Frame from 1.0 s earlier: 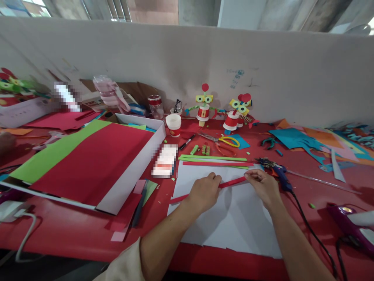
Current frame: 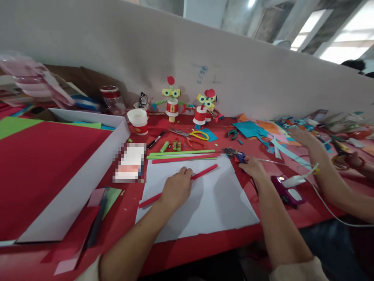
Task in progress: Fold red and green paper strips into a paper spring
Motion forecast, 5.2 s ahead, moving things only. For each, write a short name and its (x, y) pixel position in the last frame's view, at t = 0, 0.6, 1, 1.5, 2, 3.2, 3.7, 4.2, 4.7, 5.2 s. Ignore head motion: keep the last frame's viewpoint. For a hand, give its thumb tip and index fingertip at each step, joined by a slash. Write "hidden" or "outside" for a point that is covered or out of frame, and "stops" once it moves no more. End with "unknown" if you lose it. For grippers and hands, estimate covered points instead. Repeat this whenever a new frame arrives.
red paper strip: (192, 177) (193, 177) (192, 177) (191, 178) (193, 178) (191, 169) (185, 166) (191, 167) (189, 170) (213, 161)
blue hot glue gun: (238, 156) (232, 156) (226, 180) (223, 178) (231, 171) (223, 151) stops
left hand: (189, 179)/(189, 177) (190, 180)/(190, 177) (189, 180)/(191, 178) (188, 180)/(191, 178) (190, 180)/(197, 172) (188, 170)/(192, 171) (183, 168)/(185, 168) (191, 169)/(192, 168) (187, 171)/(187, 175) (185, 174)/(185, 178)
right hand: (240, 164)/(241, 163) (228, 166)/(229, 160) (226, 189)/(223, 183) (223, 185)/(221, 180) (230, 178)/(229, 174) (198, 166)/(198, 165) (226, 149)/(228, 150) (198, 162)/(196, 160) (224, 150)/(224, 153) (215, 154)/(217, 156)

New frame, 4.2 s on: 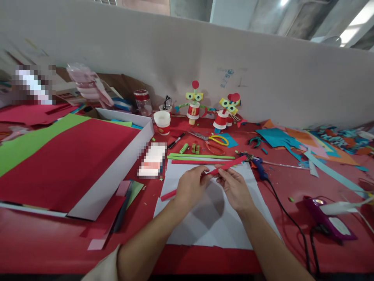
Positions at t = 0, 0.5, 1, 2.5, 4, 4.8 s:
red paper strip: (210, 173) (208, 176) (234, 170) (221, 172) (220, 160) (213, 189)
blue hot glue gun: (257, 164) (257, 164) (257, 164) (257, 164) (263, 156) (256, 206)
left hand: (209, 175)/(211, 174) (206, 176)/(205, 181) (204, 180)/(203, 183) (208, 174)/(204, 161) (202, 175)/(207, 171) (195, 195)/(197, 186)
right hand: (218, 169)/(216, 167) (247, 159)/(247, 162) (237, 163)/(238, 165) (225, 166)/(225, 170) (263, 167)/(266, 166) (240, 203)/(243, 195)

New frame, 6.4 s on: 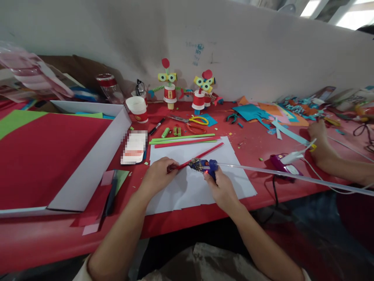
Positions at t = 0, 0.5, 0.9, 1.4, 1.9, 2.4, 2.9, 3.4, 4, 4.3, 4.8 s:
red paper strip: (198, 157) (196, 159) (198, 157) (196, 159) (198, 158) (189, 135) (210, 132) (191, 125) (208, 133) (204, 132) (223, 135)
blue hot glue gun: (206, 165) (215, 160) (225, 155) (222, 156) (235, 146) (228, 128) (231, 124) stops
left hand: (177, 169)/(180, 168) (177, 170)/(179, 168) (177, 170)/(179, 167) (178, 170)/(179, 168) (177, 169)/(180, 168) (164, 155)/(168, 155) (179, 147)/(183, 150) (166, 145)/(171, 146) (170, 147)/(178, 149) (168, 147)/(176, 147) (183, 150)/(189, 152)
right hand: (206, 173)/(206, 170) (214, 167)/(216, 165) (224, 162)/(225, 159) (221, 162)/(223, 160) (233, 151)/(233, 153) (226, 131)/(226, 131) (197, 137)/(198, 141) (240, 121)/(241, 124) (219, 125)/(225, 129) (224, 122)/(227, 126) (189, 146)/(190, 147)

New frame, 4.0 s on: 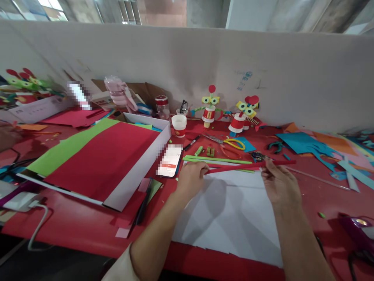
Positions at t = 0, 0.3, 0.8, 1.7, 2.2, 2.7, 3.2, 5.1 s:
red paper strip: (248, 166) (243, 164) (267, 173) (257, 168) (259, 170) (238, 171) (230, 177) (238, 181)
left hand: (203, 171)/(210, 174) (201, 171)/(208, 172) (216, 178)/(222, 182) (211, 171)/(214, 172) (211, 171)/(213, 173) (195, 169)/(207, 167) (212, 176)/(214, 167) (212, 180)/(218, 176)
right hand: (264, 161)/(270, 166) (271, 159)/(275, 163) (224, 176)/(224, 177) (254, 166)/(257, 165) (252, 165)/(252, 169) (275, 167)/(279, 166) (252, 173)/(245, 169) unknown

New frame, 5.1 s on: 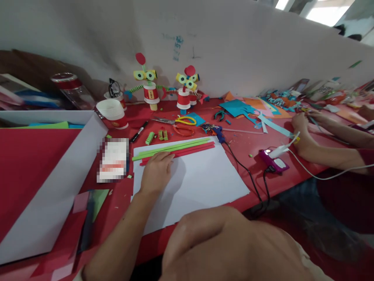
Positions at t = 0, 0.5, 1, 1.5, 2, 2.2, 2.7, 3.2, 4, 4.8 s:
red paper strip: (186, 153) (186, 153) (186, 153) (186, 153) (175, 154) (178, 151) stops
red paper strip: (184, 150) (184, 150) (184, 150) (184, 150) (184, 150) (179, 122) (166, 120) (180, 136) (149, 153) (166, 140)
green paper strip: (176, 148) (176, 148) (176, 148) (176, 148) (170, 147) (165, 120) (139, 136) (125, 143) (91, 117) (59, 85)
left hand: (169, 160)/(175, 154) (163, 158)/(169, 152) (161, 157)/(165, 152) (163, 160)/(172, 159) (175, 163)/(181, 161) (175, 160)/(180, 155) (168, 149)/(168, 149) (166, 147)/(164, 147) (139, 142)/(140, 137) (152, 143)/(155, 146)

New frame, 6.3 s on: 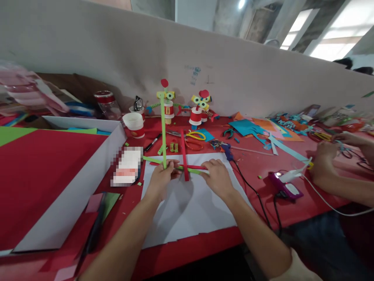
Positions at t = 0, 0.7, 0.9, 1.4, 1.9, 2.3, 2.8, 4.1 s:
green paper strip: (163, 130) (162, 126) (116, 167) (144, 155) (157, 150) (158, 147) stops
blue hot glue gun: (225, 148) (225, 148) (226, 146) (228, 141) (211, 173) (214, 183) (213, 184) (222, 158)
left hand: (179, 159)/(178, 163) (179, 158)/(183, 161) (175, 158)/(184, 161) (189, 177)/(191, 175) (185, 185)/(186, 181) stops
right hand: (203, 172)/(202, 167) (222, 159)/(220, 157) unknown

